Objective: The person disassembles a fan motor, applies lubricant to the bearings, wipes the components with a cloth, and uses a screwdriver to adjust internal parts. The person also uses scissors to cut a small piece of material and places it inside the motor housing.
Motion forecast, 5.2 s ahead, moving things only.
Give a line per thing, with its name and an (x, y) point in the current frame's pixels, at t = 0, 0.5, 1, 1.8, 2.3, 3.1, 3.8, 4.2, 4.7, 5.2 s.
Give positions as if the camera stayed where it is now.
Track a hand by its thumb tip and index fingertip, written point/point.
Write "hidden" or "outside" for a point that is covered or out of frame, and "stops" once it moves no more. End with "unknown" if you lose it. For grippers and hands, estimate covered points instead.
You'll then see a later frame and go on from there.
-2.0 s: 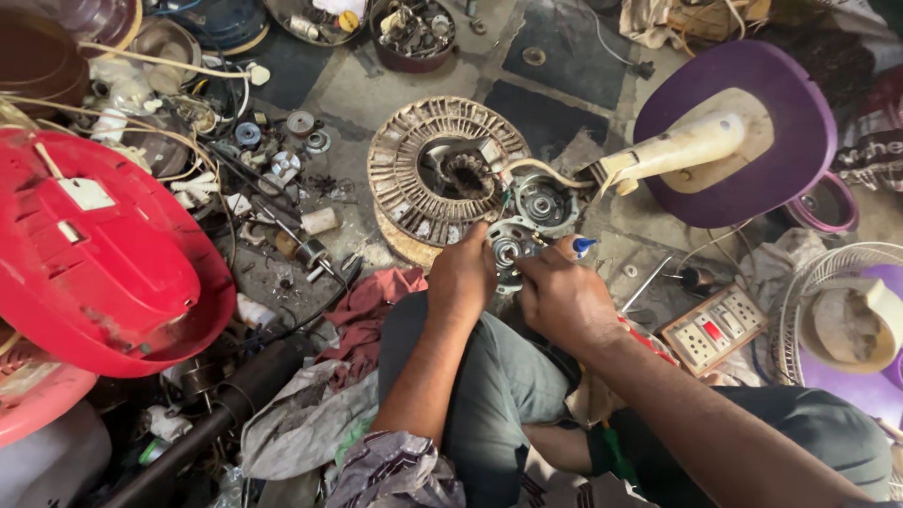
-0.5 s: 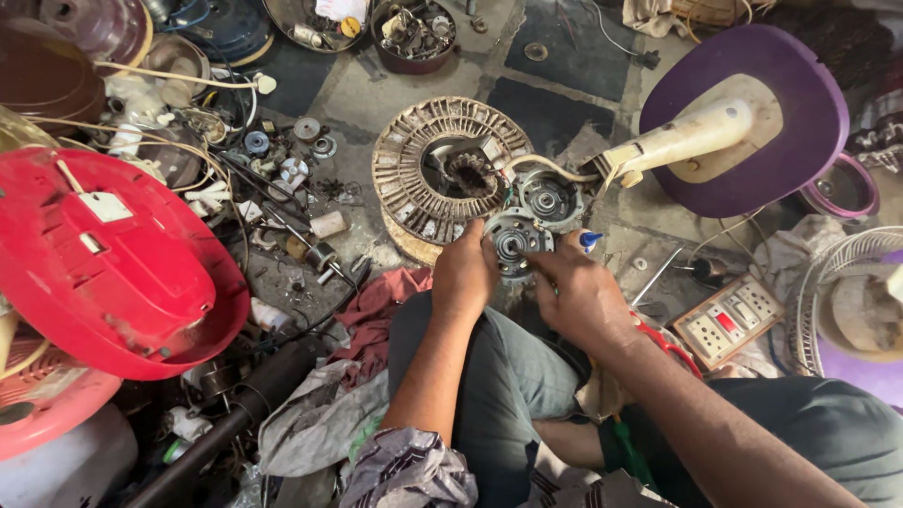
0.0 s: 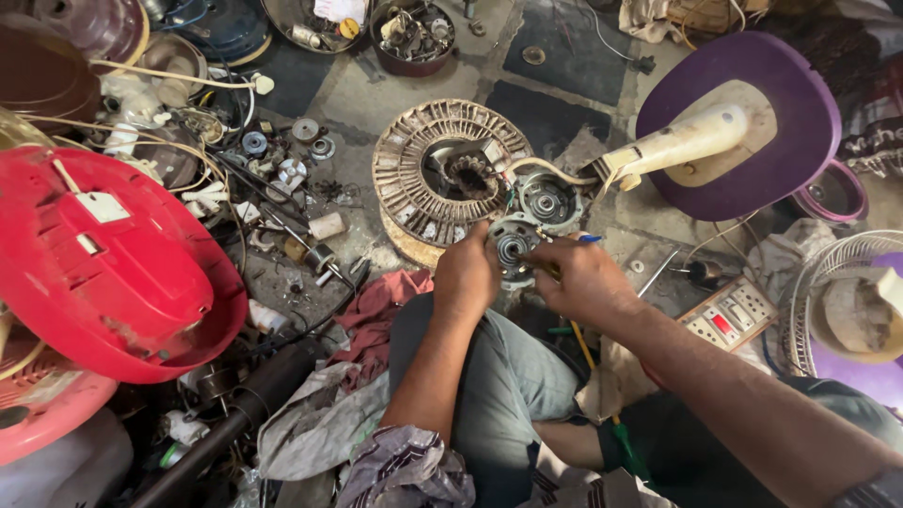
small yellow screwdriver: (538, 265) (535, 267) (560, 281) hidden hidden hidden hidden hidden hidden hidden
left hand: (492, 241)/(489, 232) (491, 238)/(489, 231) (509, 240)/(505, 219) (519, 245)/(518, 223) (511, 241)/(511, 223) (500, 238)/(499, 219) stops
right hand: (538, 274)/(523, 255) (540, 275)/(520, 253) (559, 291)/(548, 261) (543, 298)/(544, 270) (540, 296)/(538, 260) (540, 300)/(535, 255) (536, 296)/(531, 255) (539, 297)/(530, 253) (533, 284)/(528, 248) (533, 292)/(530, 259)

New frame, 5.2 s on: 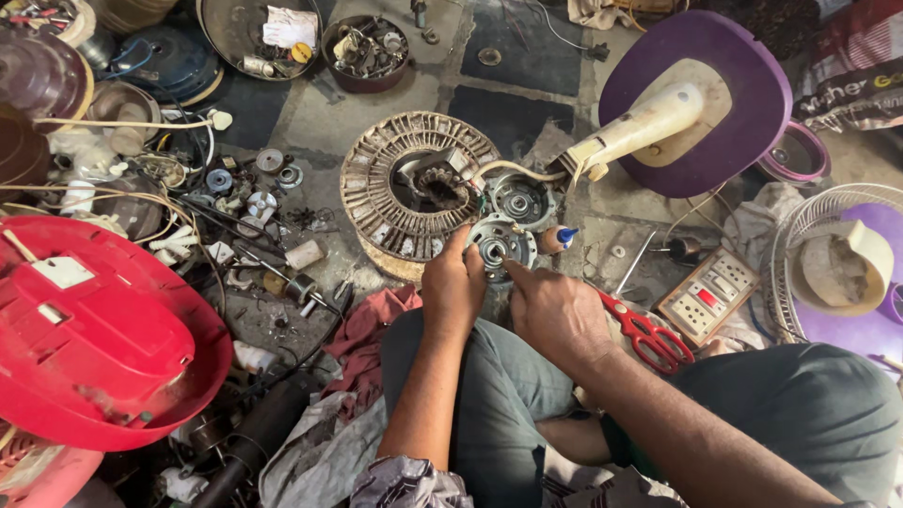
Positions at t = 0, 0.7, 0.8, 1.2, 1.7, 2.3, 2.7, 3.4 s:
small yellow screwdriver: hidden hidden hidden (533, 272) (533, 249) (525, 245) (563, 257) (602, 363)
left hand: (474, 245)/(468, 223) (482, 248)/(478, 225) (482, 245)/(477, 223) (481, 249)/(479, 228) (481, 250)/(477, 230) (482, 250)/(477, 228) (471, 244)/(464, 233) (470, 237)/(462, 241)
right hand: (517, 294)/(510, 263) (518, 291)/(513, 260) (514, 290)/(512, 262) (550, 292)/(535, 266) (553, 277)/(527, 256) (544, 267)/(512, 254) (579, 276)/(567, 249) (598, 357)/(591, 335)

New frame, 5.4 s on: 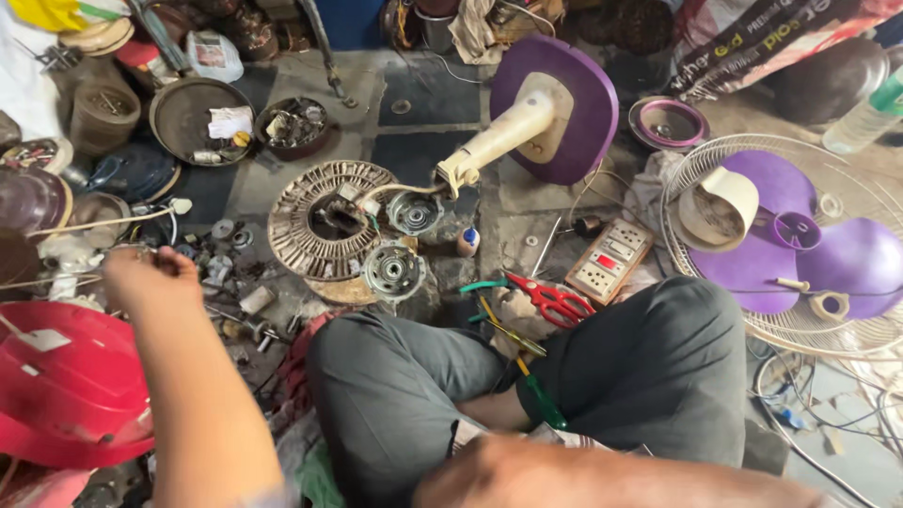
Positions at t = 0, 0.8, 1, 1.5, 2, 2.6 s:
small oil bottle with blue nozzle: (467, 243) (467, 243) (467, 243) (467, 243) (467, 243) (514, 238)
left hand: (102, 214)/(113, 217) (519, 311)/(519, 314) (517, 317)/(517, 313) (414, 286)/(416, 263) (373, 312)/(351, 259) (411, 286)/(357, 239)
right hand: outside (602, 314)/(597, 297) (599, 315)/(595, 297) (592, 289)/(589, 274) (456, 263)/(475, 216) (498, 206)/(495, 210)

